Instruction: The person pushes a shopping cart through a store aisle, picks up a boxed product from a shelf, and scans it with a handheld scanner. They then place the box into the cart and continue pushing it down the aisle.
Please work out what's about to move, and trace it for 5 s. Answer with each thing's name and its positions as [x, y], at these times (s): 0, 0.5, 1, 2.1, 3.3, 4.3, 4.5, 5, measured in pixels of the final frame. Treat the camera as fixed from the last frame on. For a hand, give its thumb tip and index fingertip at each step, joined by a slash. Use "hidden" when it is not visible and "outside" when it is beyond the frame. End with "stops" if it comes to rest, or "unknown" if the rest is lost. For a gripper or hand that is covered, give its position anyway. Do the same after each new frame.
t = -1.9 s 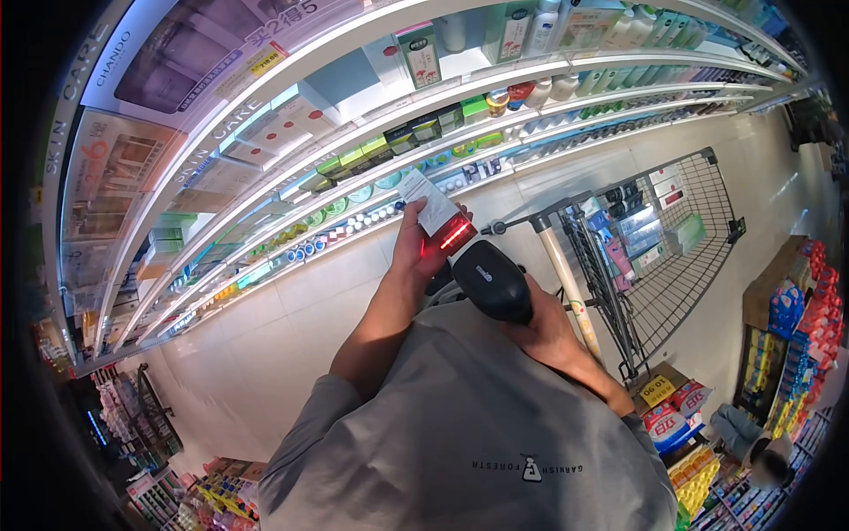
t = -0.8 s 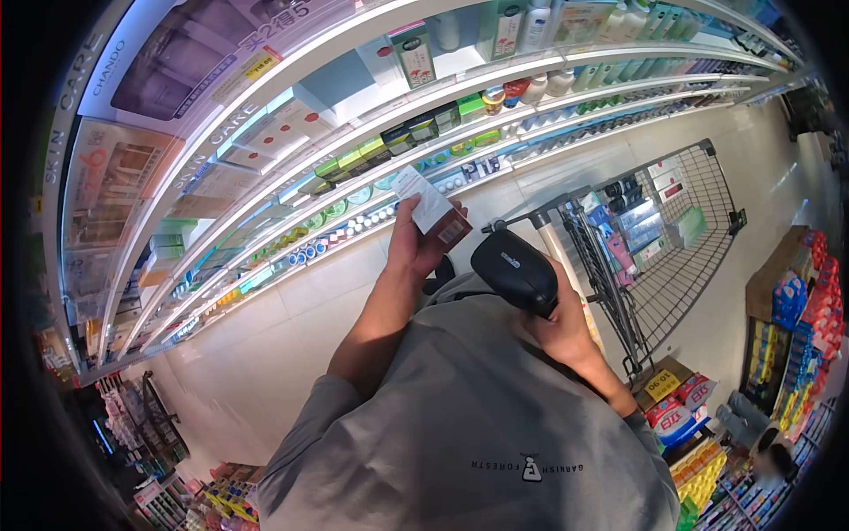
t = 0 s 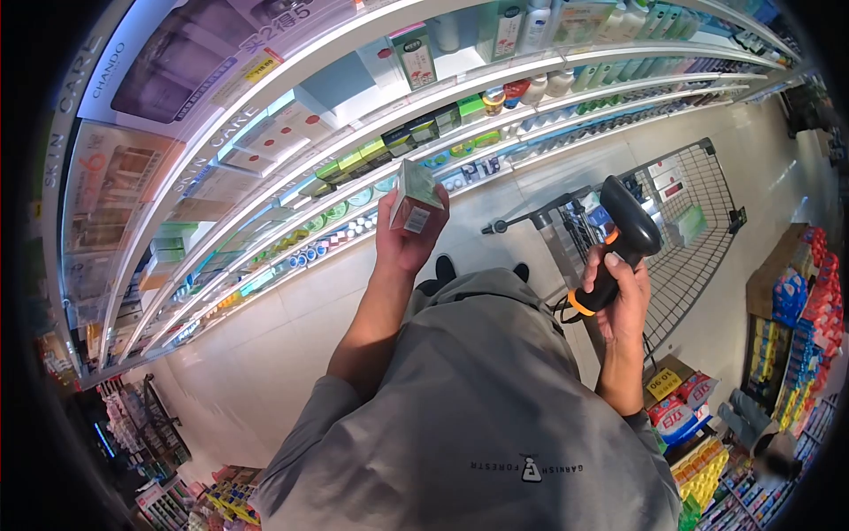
tall green skincare box: [417, 196] [406, 190] [393, 189] [390, 188] [459, 218] [432, 214] [445, 207] [408, 196]
black and orange handheld barcode scanner: [620, 242] [619, 236] [622, 231] [621, 228] [617, 221] [599, 217] stops
left hand: [393, 189]/[422, 177] [390, 182]/[416, 170] [377, 185]/[404, 171] [372, 189]/[405, 172] [450, 239]/[430, 193] [417, 210]/[419, 196] [440, 214]/[414, 178] [381, 203]/[434, 177]
right hand: [610, 255]/[607, 231] [628, 251]/[603, 212] [639, 250]/[602, 204] [638, 245]/[600, 204] [613, 252]/[593, 202] [575, 252]/[575, 207] [568, 244]/[569, 209] [581, 249]/[572, 214]

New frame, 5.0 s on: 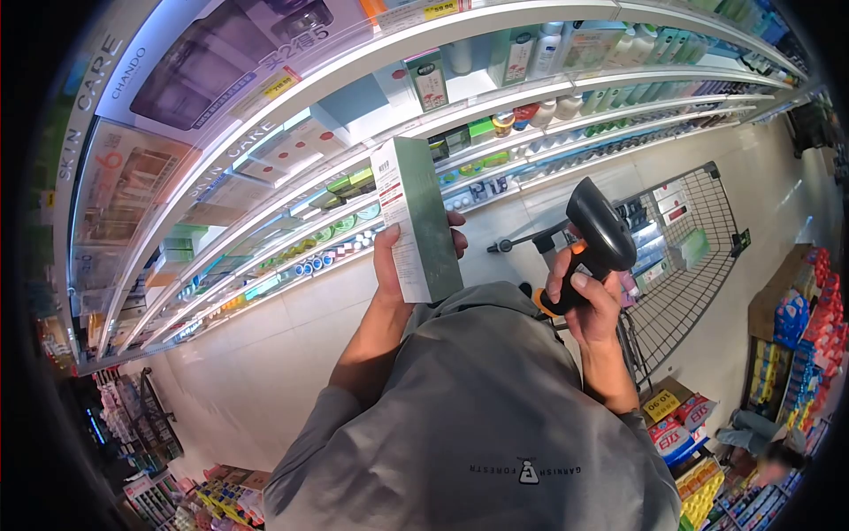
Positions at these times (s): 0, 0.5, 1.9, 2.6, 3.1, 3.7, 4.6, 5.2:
tall green skincare box: [417, 219] [417, 225] [415, 210] [420, 213] [419, 211] [409, 210] [403, 208] [415, 216]
black and orange handheld barcode scanner: [594, 242] [592, 249] [590, 250] [588, 249] [588, 247] [552, 257] [546, 256] [542, 265]
left hand: [390, 225]/[442, 202] [373, 212]/[438, 205] [375, 198]/[436, 192] [402, 194]/[430, 189] [391, 195]/[422, 185] [403, 200]/[419, 196] [394, 219]/[413, 198] [369, 213]/[435, 191]
right hand: [578, 276]/[571, 243] [572, 289]/[569, 246] [571, 288]/[568, 252] [568, 286]/[565, 244] [570, 283]/[566, 241] [538, 298]/[537, 277] [531, 297]/[530, 279] [529, 305]/[528, 291]

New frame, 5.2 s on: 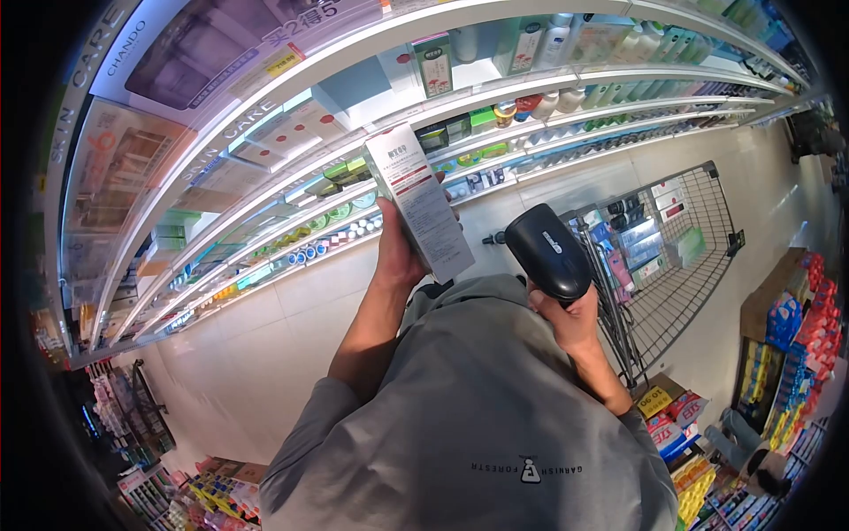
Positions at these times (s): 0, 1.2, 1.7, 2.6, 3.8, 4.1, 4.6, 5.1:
tall green skincare box: [419, 202] [419, 209] [405, 200] [415, 203] [417, 196] [417, 200] [424, 206] [468, 208]
black and orange handheld barcode scanner: [549, 255] [543, 263] [527, 277] [491, 290] [494, 284] [502, 283] [580, 273] [661, 334]
left hand: [372, 197]/[439, 177] [370, 200]/[435, 185] [368, 196]/[410, 188] [380, 197]/[425, 191] [381, 195]/[430, 184] [381, 196]/[429, 187] [391, 194]/[445, 190] [429, 193]/[484, 194]
right hand: [535, 295]/[534, 282] [532, 302]/[530, 286] [527, 318]/[525, 277] [499, 321]/[497, 288] [494, 320]/[499, 276] [505, 321]/[518, 266] [557, 304]/[571, 271] [658, 349]/[664, 304]

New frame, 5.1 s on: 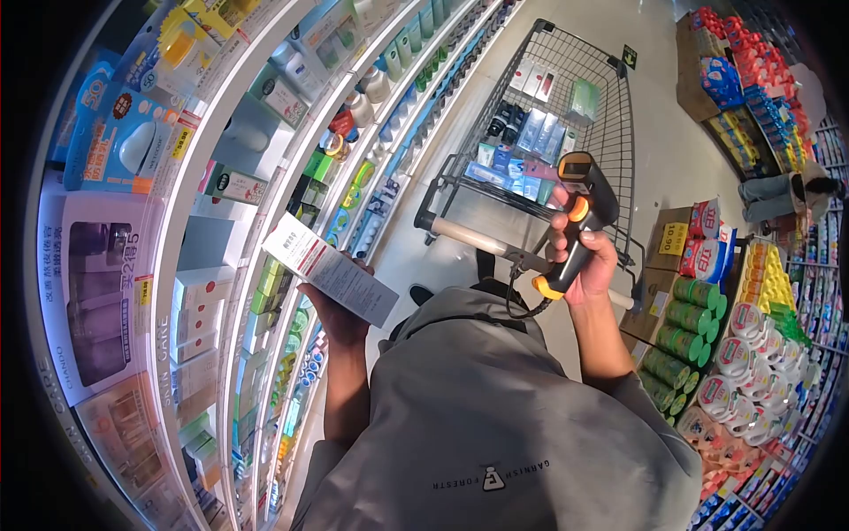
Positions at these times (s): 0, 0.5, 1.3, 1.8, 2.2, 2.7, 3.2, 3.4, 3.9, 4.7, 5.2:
tall green skincare box: [330, 271] [356, 242] [474, 161] [475, 168] [472, 173] [468, 175] [468, 175] [468, 174] [467, 175] [468, 180] [487, 164]
black and orange handheld barcode scanner: [580, 220] [628, 215] [672, 183] [617, 178] [584, 188] [557, 191] [554, 199] [554, 198] [563, 182] [555, 191] [552, 190]
left hand: [294, 288]/[333, 249] [322, 262]/[363, 227] [455, 156]/[477, 153] [457, 162]/[477, 159] [455, 168]/[474, 166] [451, 172]/[466, 171] [453, 173]/[467, 170] [455, 172]/[467, 171] [451, 171]/[467, 172] [456, 177]/[466, 177] [485, 165]/[482, 161]
right hand: [587, 237]/[559, 191] [631, 225]/[617, 192] [672, 181]/[658, 178] [609, 177]/[607, 180] [578, 189]/[583, 194] [552, 195]/[559, 197] [549, 199]/[551, 203] [551, 200]/[553, 202] [559, 176]/[557, 180] [555, 188]/[554, 186] [555, 184]/[565, 184]

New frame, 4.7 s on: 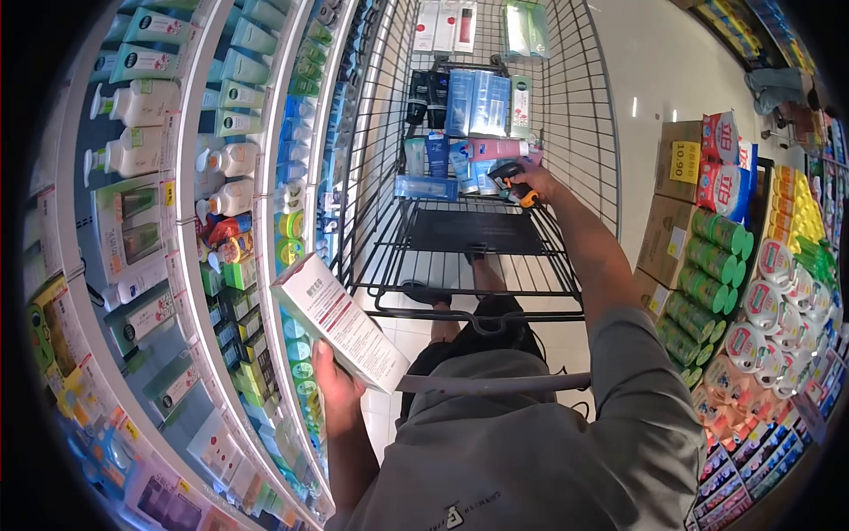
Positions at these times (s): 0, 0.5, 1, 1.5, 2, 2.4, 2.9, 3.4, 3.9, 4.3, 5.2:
tall green skincare box: [340, 323] [349, 305] [354, 269] [379, 203] [404, 199] [408, 201] [431, 202] [528, 108] [543, 102] stops
left hand: [319, 340]/[339, 312] [341, 319]/[344, 295] [344, 272]/[347, 261] [383, 208]/[371, 206] [407, 216]/[393, 190] [422, 221]/[383, 199] [419, 227]/[384, 201] [350, 252]/[323, 220] [348, 250]/[336, 220] stops
right hand: [511, 177]/[510, 170] [510, 173]/[525, 163] [426, 220]/[432, 185] [414, 282]/[424, 202] [439, 251]/[439, 201] [426, 288]/[444, 213] [450, 266]/[470, 233] [514, 145]/[543, 141] [525, 128]/[550, 128] [531, 130]/[549, 127] [524, 132]/[544, 130]

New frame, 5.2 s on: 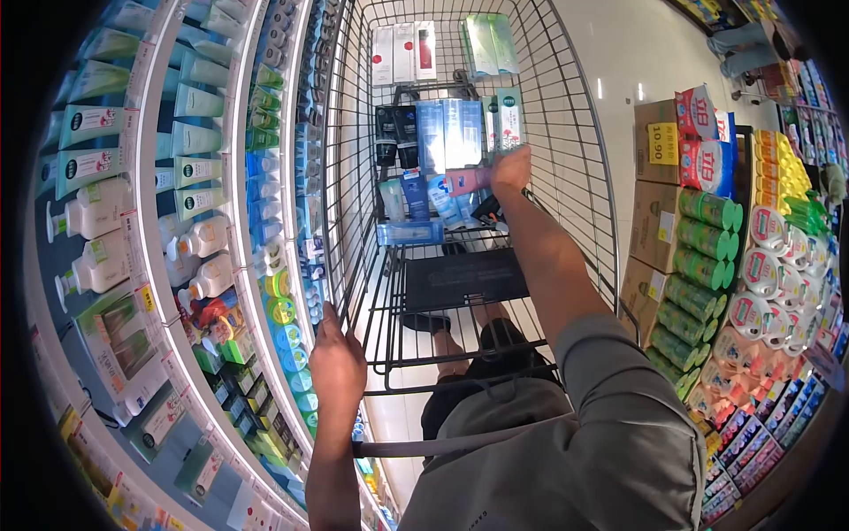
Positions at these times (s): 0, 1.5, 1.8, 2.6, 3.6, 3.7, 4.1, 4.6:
tall green skincare box: [509, 122] [504, 120] [510, 119] [510, 112] [495, 117] [493, 117] [512, 102] [506, 113]
right hand: [500, 155]/[521, 150] [514, 147]/[517, 115] [513, 148]/[520, 115] [501, 144]/[524, 110] [483, 148]/[509, 142] [483, 148]/[509, 142] [501, 134]/[524, 129] [495, 141]/[519, 137]

